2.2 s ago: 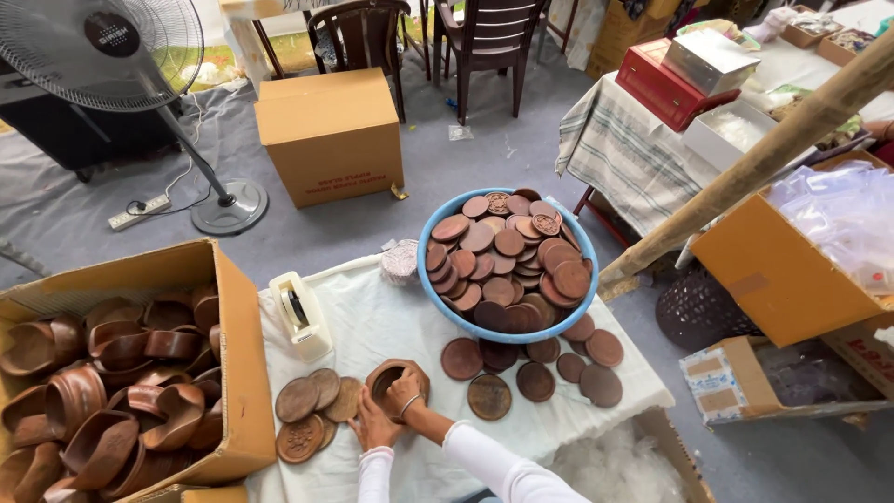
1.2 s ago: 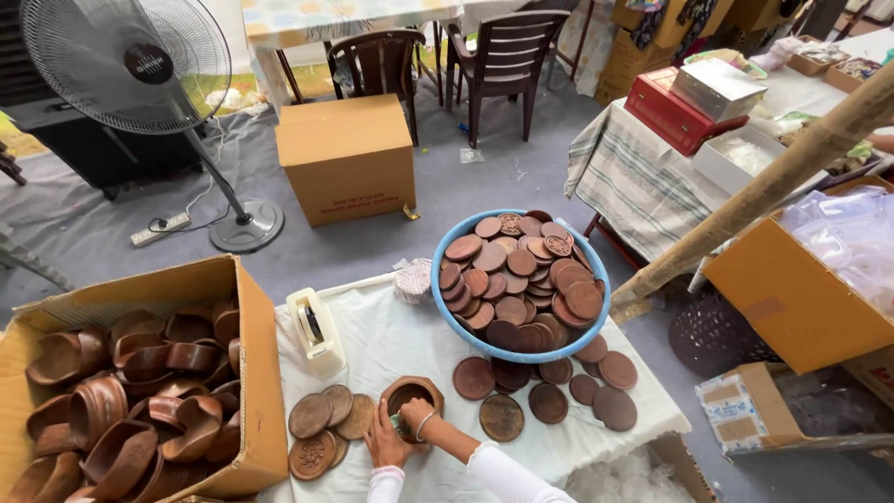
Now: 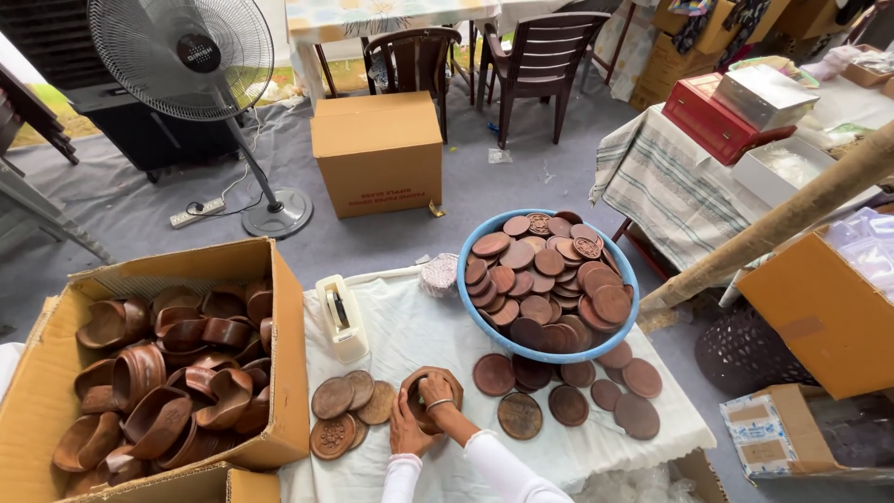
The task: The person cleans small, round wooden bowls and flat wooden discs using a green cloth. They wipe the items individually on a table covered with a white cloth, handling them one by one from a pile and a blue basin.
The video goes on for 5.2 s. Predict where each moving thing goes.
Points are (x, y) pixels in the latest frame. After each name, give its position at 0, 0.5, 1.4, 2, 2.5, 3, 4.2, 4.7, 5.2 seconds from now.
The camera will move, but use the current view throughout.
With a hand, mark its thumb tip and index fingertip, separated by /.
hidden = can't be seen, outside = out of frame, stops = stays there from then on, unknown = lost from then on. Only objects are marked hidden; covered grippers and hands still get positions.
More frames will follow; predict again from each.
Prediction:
green cloth: hidden hidden hidden hidden (449, 388) (422, 375) (419, 403) (455, 402) (427, 385)
left hand: (444, 429)/(401, 383) (443, 429)/(399, 382) (442, 429)/(398, 383) (444, 428)/(399, 381) (440, 405)/(392, 380) (444, 415)/(396, 387) (428, 410)/(419, 382) (450, 430)/(404, 386) (442, 436)/(396, 393)
right hand: (424, 391)/(424, 385) (415, 404)/(414, 403) (426, 400)/(430, 397) (426, 405)/(430, 398) (454, 382)/(458, 372) (403, 385)/(398, 374) (425, 400)/(423, 393) (459, 398)/(465, 380) (400, 388)/(401, 380)

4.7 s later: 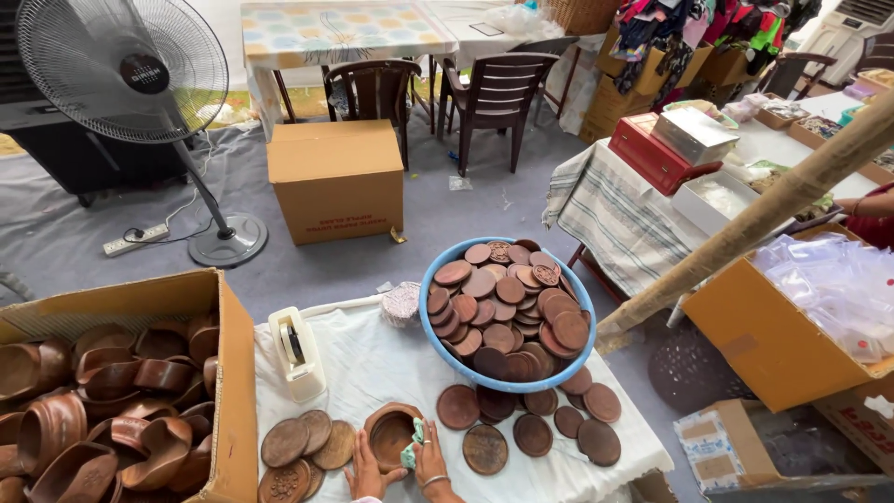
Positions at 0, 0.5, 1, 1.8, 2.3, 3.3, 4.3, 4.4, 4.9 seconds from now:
octagonal wooden bowl: (394, 436) (386, 446) (382, 456) (391, 466) (398, 455) (386, 489) (393, 502) (390, 458) (375, 454)
green cloth: (413, 443) (385, 426) (396, 480) (384, 492) (385, 467) (357, 450) (388, 423) (414, 399) (408, 460)
left hand: (409, 473)/(360, 428) (400, 480)/(351, 437) (395, 482)/(351, 439) (362, 476)/(359, 438) (402, 464)/(395, 448) (392, 454)/(387, 440) (400, 480)/(393, 459) (405, 471)/(392, 450) (391, 455)/(391, 435)
right hand: (418, 438)/(424, 418) (356, 430)/(356, 421) (407, 455)/(407, 433) (386, 484)/(384, 469) (402, 457)/(398, 437) (359, 434)/(362, 414) (405, 406)/(383, 413) (398, 414)/(377, 428) (405, 448)/(393, 460)

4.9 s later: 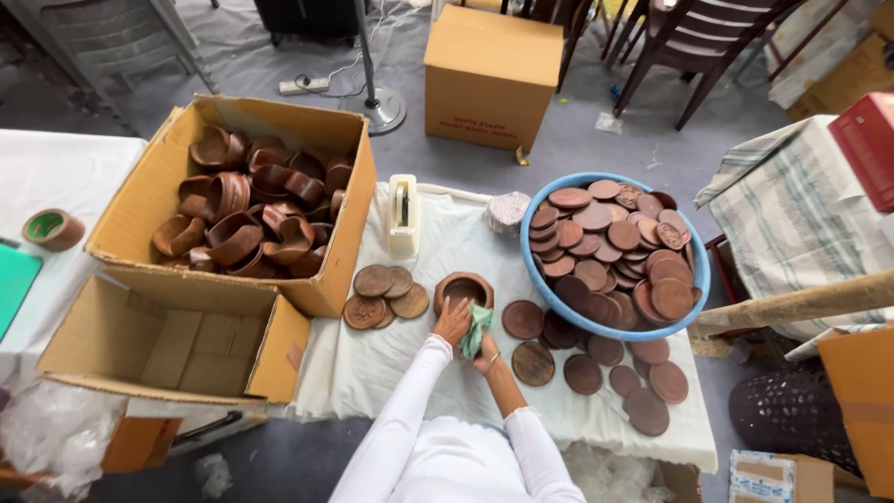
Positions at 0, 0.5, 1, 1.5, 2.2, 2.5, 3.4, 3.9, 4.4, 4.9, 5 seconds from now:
green cloth: (476, 330) (448, 370) (463, 365) (476, 333) (425, 271) (454, 228) (454, 249) (466, 244) (465, 263) stops
plain brown wooden disc: (373, 279) (373, 279) (378, 282) (380, 287) (460, 271) (451, 263) hidden hidden hidden hidden hidden
left hand: (466, 317)/(472, 301) (409, 313)/(395, 273) (397, 303)/(382, 274) (393, 284)/(387, 278) (440, 266)/(445, 263) (421, 250)/(456, 248) (437, 260)/(460, 253) (449, 269)/(467, 266) (440, 268)/(462, 265) (445, 268)/(465, 266) (449, 269)/(463, 267)
right hand: (478, 320)/(464, 323) (459, 354)/(455, 354) (477, 352)/(475, 346) (488, 338)/(489, 329) (439, 294)/(436, 271) (453, 253)/(455, 227) (460, 231)/(460, 228) (467, 236)/(475, 238) (468, 249)/(480, 235) (458, 260)/(456, 238) (454, 263)/(447, 241)

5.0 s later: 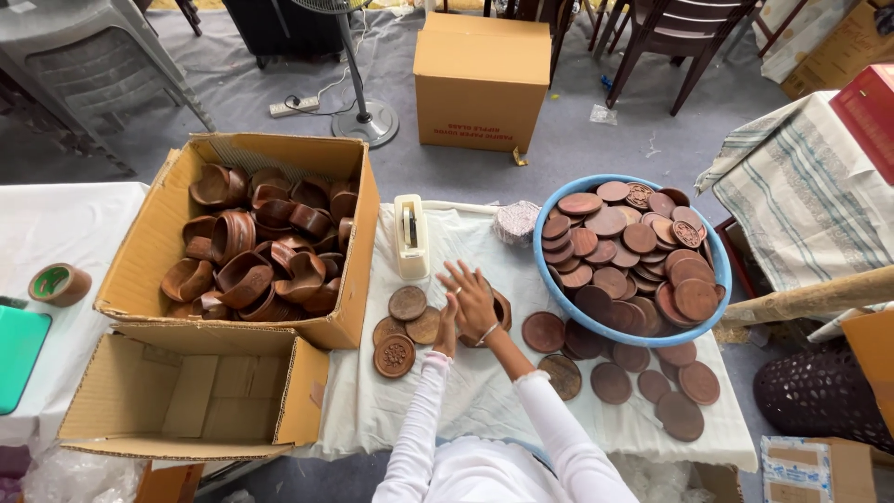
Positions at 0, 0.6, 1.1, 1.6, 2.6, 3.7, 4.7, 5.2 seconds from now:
green cloth: (468, 285) (473, 283) (463, 284) (457, 282) (450, 304) (466, 321) (468, 337) (469, 342)
plain brown wooden disc: hidden (466, 283) (456, 299) (455, 299) (452, 299) (467, 324) (473, 350) (459, 322)
left hand: (448, 295)/(462, 289) (455, 299)/(458, 274) (457, 298)/(464, 307) (444, 297)/(456, 292) (465, 315)/(459, 292) (473, 334)/(468, 302) (470, 352)/(467, 329) (463, 329)/(454, 310)
right hand: (452, 290)/(443, 268) (468, 282)/(474, 266) (469, 261)/(462, 265) (448, 273)/(451, 261) (449, 283)/(448, 281) (475, 292)/(466, 296) (448, 312)/(470, 320) (479, 313)/(458, 320)

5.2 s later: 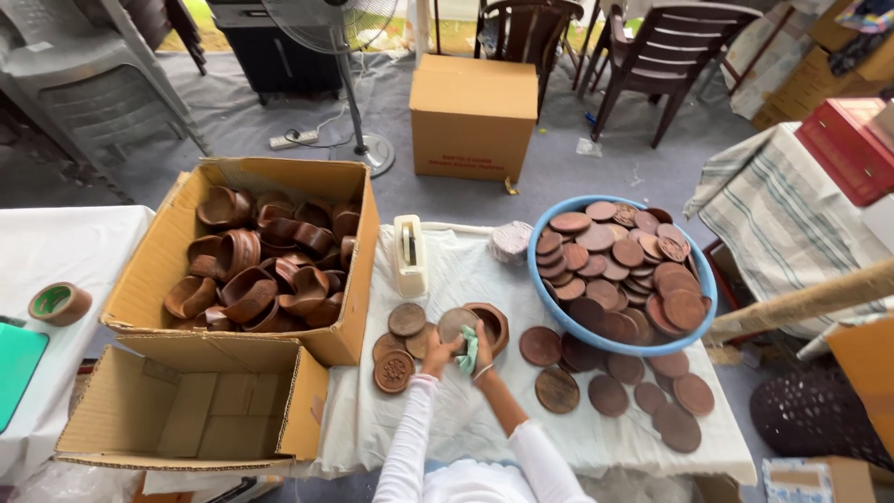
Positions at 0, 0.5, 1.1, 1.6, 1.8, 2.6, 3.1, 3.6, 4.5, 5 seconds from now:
green cloth: (468, 349) (464, 356) (469, 339) (476, 336) (467, 330) (485, 333) (477, 342) (470, 333) stops
plain brown wooden disc: (458, 328) (461, 371) (463, 355) (459, 336) (463, 345) (480, 355) (463, 327) (476, 354) (477, 348) (467, 331)
left hand: (462, 335)/(453, 318) (463, 367)/(461, 351) (470, 356)/(462, 331) (455, 332)/(445, 318) (463, 345)/(459, 324) (481, 346)/(474, 330) (457, 320)/(451, 313) (476, 350)/(474, 340) (483, 353)/(481, 333) (449, 327)/(454, 325)
right hand: (477, 320)/(457, 329) (454, 324)/(459, 338) (473, 326)/(471, 325) (477, 321)/(471, 327) (461, 324)/(463, 319) (478, 322)/(476, 318) (476, 324)/(473, 324) (465, 330)/(462, 323) (472, 326)/(470, 317) (469, 332)/(476, 314)

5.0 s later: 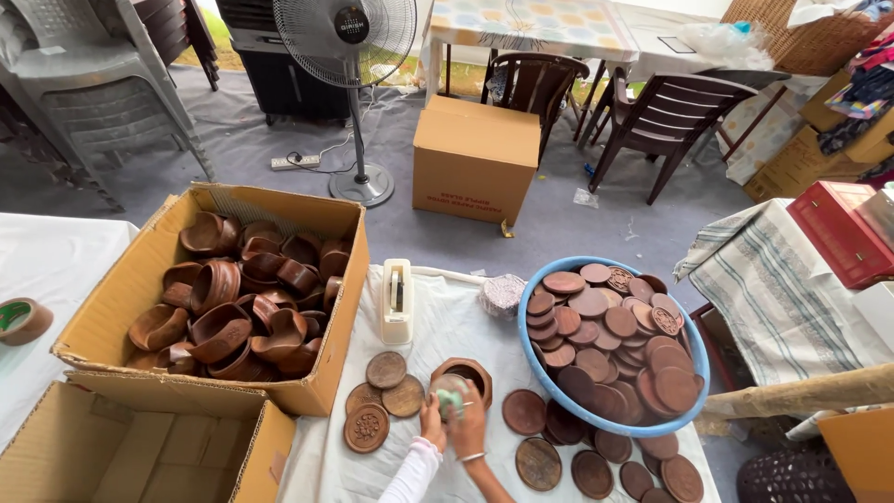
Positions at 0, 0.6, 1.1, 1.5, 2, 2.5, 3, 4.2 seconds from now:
green cloth: (448, 404) (462, 362) (463, 366) (468, 356) (452, 361) (429, 384) (408, 393) (415, 391)
plain brown wooden disc: (450, 394) (462, 390) (448, 377) (451, 367) (453, 393) (434, 384) hidden hidden
left hand: (431, 388)/(437, 386) (448, 375)/(450, 366) (441, 370)/(442, 362) (442, 363)/(443, 356) (443, 372)/(443, 360) (427, 371)/(446, 356) (414, 380)/(452, 368) (419, 379)/(457, 367)
right hand: (450, 401)/(460, 382) (456, 359)/(453, 359) (469, 358)/(478, 347) (455, 351)/(453, 349) (445, 365)/(445, 359) (441, 379)/(443, 354) (415, 383)/(419, 353) (423, 386)/(417, 361)

